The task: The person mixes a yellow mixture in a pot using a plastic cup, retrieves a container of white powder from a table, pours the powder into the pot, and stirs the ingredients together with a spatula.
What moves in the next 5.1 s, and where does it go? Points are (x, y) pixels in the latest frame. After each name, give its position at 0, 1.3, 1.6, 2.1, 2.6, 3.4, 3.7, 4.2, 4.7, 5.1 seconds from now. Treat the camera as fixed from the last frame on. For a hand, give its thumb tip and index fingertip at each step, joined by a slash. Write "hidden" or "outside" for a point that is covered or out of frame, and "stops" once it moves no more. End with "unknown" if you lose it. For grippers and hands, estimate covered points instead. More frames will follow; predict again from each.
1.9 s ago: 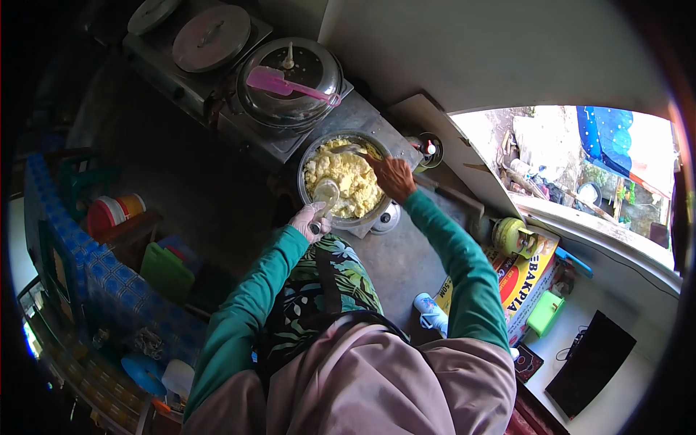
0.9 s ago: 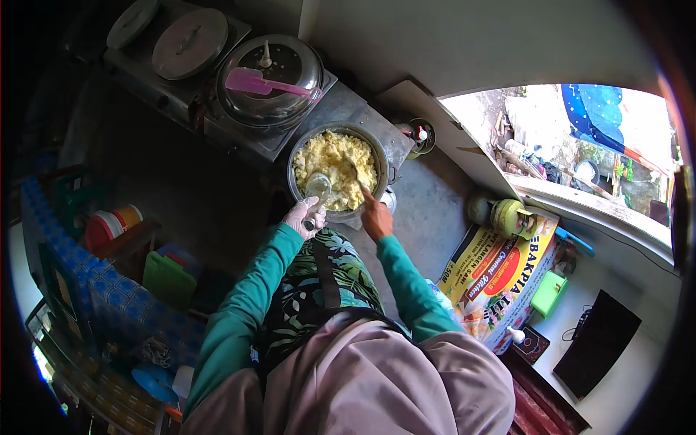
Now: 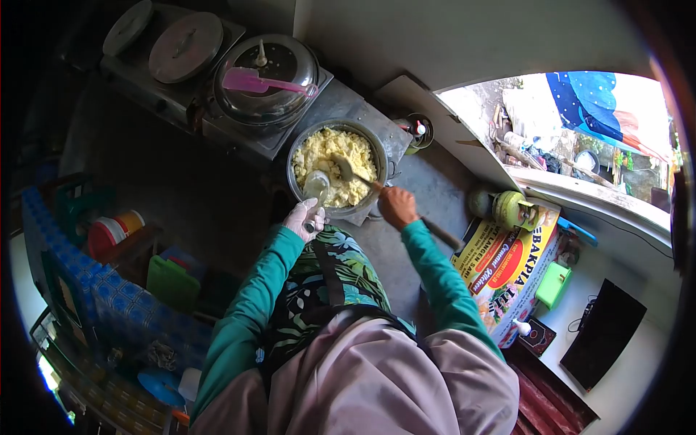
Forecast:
long metal spatula with wooden handle: (398, 203) (424, 191) (421, 189) (417, 186) (401, 199) (426, 210) (386, 218) (396, 205) (401, 207) (395, 197)
right hand: (385, 194)/(381, 183) (399, 186)/(384, 175) (425, 192)/(425, 192) (436, 195)/(440, 194) (387, 192)/(396, 197) (415, 200)/(409, 183) (374, 198)/(374, 193) (380, 189)/(382, 189) (381, 194)/(382, 191) (374, 186)/(376, 184)

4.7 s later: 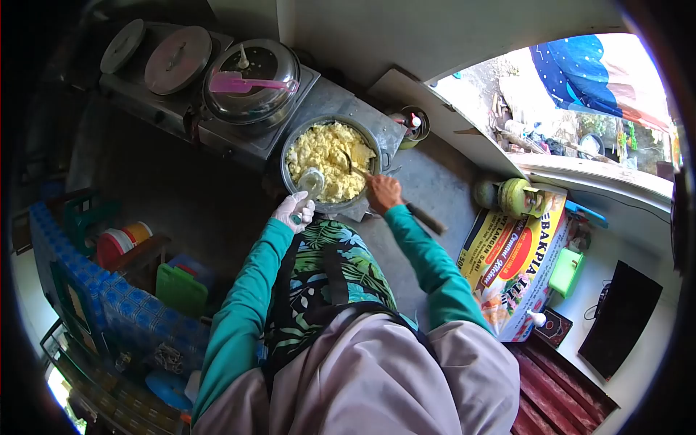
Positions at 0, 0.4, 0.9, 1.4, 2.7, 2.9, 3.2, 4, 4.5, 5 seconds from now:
long metal spatula with wooden handle: (394, 195) (387, 185) (392, 178) (360, 233) (379, 226) (357, 200) (381, 200) (404, 168) (385, 148) (407, 162)
clear plastic scoop cup: (311, 184) (311, 184) (301, 177) (305, 171) (301, 175) (300, 175) (297, 176) (302, 186) (302, 180) (321, 178)
left hand: (306, 190)/(308, 199) (306, 194)/(308, 202) (298, 182)/(300, 190) (301, 166)/(299, 174) (292, 180)/(290, 186) (295, 179)/(290, 187) (294, 176)/(288, 184) (300, 193)/(301, 198) (300, 194)/(302, 202) (318, 190)/(322, 196)
right hand: (372, 182)/(373, 180) (365, 176)/(367, 173) (373, 173)/(375, 172) (353, 217)/(352, 216) (366, 204)/(365, 204) (344, 182)/(344, 185) (362, 180)/(363, 182) (372, 165)/(375, 166) (359, 160)/(354, 159) (373, 161)/(370, 159)

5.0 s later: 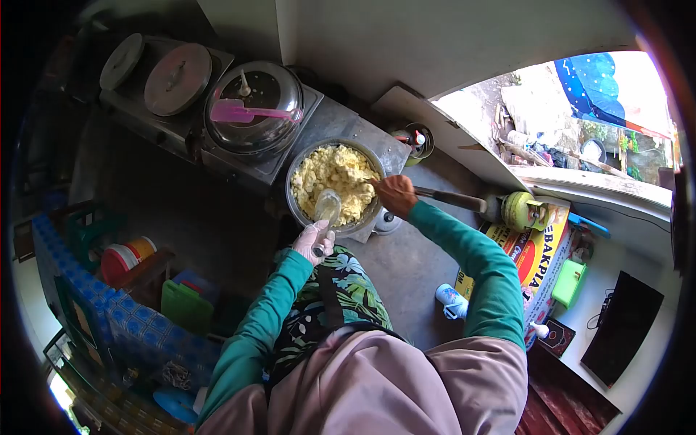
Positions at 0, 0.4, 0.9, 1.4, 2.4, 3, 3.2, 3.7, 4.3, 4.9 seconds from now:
long metal spatula with wooden handle: (413, 190) (396, 197) (391, 185) (396, 184) (411, 191) (405, 184) (376, 183) (388, 182) (379, 185) (380, 188)
left hand: (324, 220)/(328, 226) (321, 224)/(324, 230) (323, 216)/(328, 221) (326, 210)/(332, 217) (322, 212)/(327, 218) (322, 209)/(328, 215) (320, 202)/(325, 209) (320, 203)/(326, 209) (319, 207)/(326, 213) (314, 207)/(320, 212)
right hand: (379, 189)/(377, 187) (361, 195)/(363, 194) (356, 188)/(358, 187) (364, 189)/(367, 188) (370, 181)/(371, 176) (367, 177)/(371, 179) (349, 179)/(352, 182) (360, 175)/(362, 179) stops

